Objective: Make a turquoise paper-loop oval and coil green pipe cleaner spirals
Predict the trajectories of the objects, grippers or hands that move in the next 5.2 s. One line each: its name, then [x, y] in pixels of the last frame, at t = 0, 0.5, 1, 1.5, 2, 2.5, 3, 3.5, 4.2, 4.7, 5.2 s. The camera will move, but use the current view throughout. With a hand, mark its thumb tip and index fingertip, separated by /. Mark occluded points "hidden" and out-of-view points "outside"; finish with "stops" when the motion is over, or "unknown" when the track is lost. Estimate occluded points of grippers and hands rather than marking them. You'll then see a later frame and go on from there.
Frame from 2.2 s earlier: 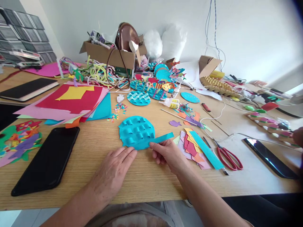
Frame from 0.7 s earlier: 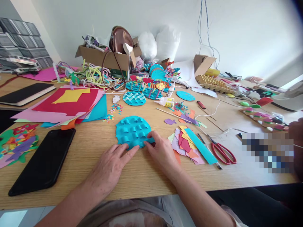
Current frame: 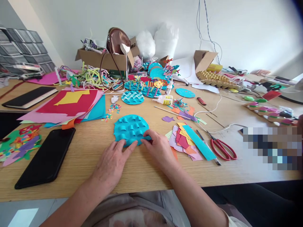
turquoise paper strip: [137, 140] [138, 140] [139, 140] [138, 141] [136, 143] [133, 143] [132, 143] [132, 143] [135, 144] stops
left hand: [123, 152]/[136, 143] [120, 152]/[135, 141] [120, 152]/[134, 144] [125, 155]/[134, 146] [125, 155]/[130, 146] [125, 155]/[130, 146] [124, 154]/[130, 147] [120, 155]/[133, 148] stops
right hand: [142, 140]/[142, 138] [142, 138]/[143, 137] [144, 135]/[149, 133] [145, 135]/[149, 132] [147, 144]/[139, 144] [144, 147]/[134, 146] [142, 147]/[133, 147] [141, 148]/[133, 148] [152, 145]/[146, 145] [153, 148]/[152, 149] [150, 145]/[151, 149]

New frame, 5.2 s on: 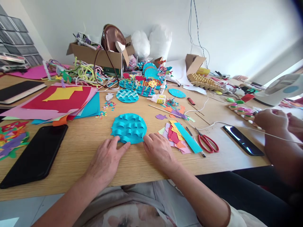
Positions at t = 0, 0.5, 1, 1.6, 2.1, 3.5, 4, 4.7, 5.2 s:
right hand: [145, 141]/[145, 144] [141, 141]/[142, 143] [139, 142]/[139, 145] [137, 144]/[138, 147] [144, 142]/[142, 143] [141, 144]/[140, 146] [141, 148]/[140, 148] [141, 149]/[138, 147] [141, 149]/[137, 147]

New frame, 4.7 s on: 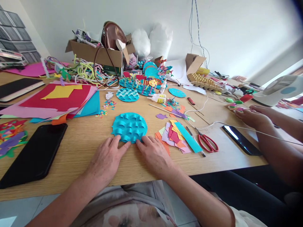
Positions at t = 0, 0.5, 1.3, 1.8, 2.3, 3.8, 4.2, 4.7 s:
left hand: [117, 149]/[129, 142] [117, 149]/[130, 142] [117, 148]/[129, 142] [117, 148]/[130, 140] [118, 147]/[129, 140] [116, 147]/[130, 141] [115, 147]/[127, 140] [106, 145]/[116, 140]
right hand: [142, 149]/[138, 147] [142, 149]/[137, 146] [143, 147]/[139, 146] [141, 146]/[138, 147] [142, 146]/[138, 147] [145, 143]/[139, 142] [156, 140]/[149, 137] [158, 139]/[151, 138]

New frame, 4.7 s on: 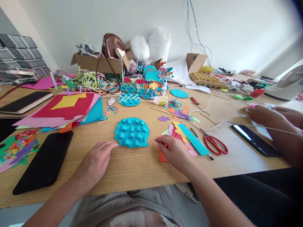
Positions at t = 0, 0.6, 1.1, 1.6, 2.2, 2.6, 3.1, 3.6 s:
left hand: [109, 150]/[119, 146] [110, 150]/[123, 145] [113, 149]/[122, 145] [108, 149]/[122, 143] [108, 150]/[121, 144] [103, 138]/[108, 130] [114, 127]/[116, 122] [114, 128]/[114, 121]
right hand: [160, 143]/[154, 142] [156, 147]/[148, 148] [155, 147]/[149, 148] [157, 139]/[153, 136] [155, 135]/[153, 130] [156, 134]/[153, 130] [155, 133]/[153, 129] [153, 130]/[152, 128]

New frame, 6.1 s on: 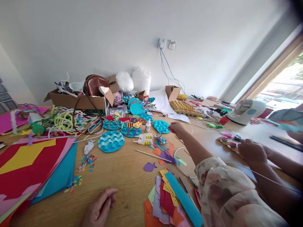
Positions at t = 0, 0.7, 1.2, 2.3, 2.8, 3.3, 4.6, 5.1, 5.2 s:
right hand: [168, 121]/[168, 122] [126, 189]/[120, 181] [138, 213]/[133, 208] outside outside outside outside [69, 218]/[68, 197] [62, 219]/[64, 192]

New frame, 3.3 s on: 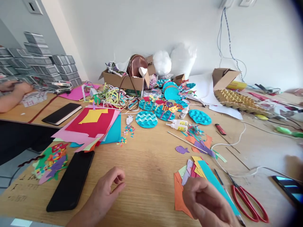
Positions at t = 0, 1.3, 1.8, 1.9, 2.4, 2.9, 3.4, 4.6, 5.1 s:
small pile of colorful paper bits: [122, 141] [122, 141] [121, 141] [122, 141] [126, 140] [130, 140] hidden [130, 143] [130, 143]
left hand: [125, 182]/[125, 183] [109, 144]/[109, 136] [111, 144]/[111, 136] [111, 144]/[111, 136] [111, 144]/[112, 135] [112, 144]/[112, 135] [113, 146]/[113, 137] [116, 157]/[116, 150] [111, 153]/[117, 145]
right hand: [187, 201]/[185, 200] [161, 197]/[153, 201] [124, 159]/[122, 147] [119, 158]/[118, 144] [118, 158]/[120, 143] [120, 161]/[120, 146] [124, 155]/[125, 143] [126, 127]/[128, 126] [130, 124]/[130, 124]

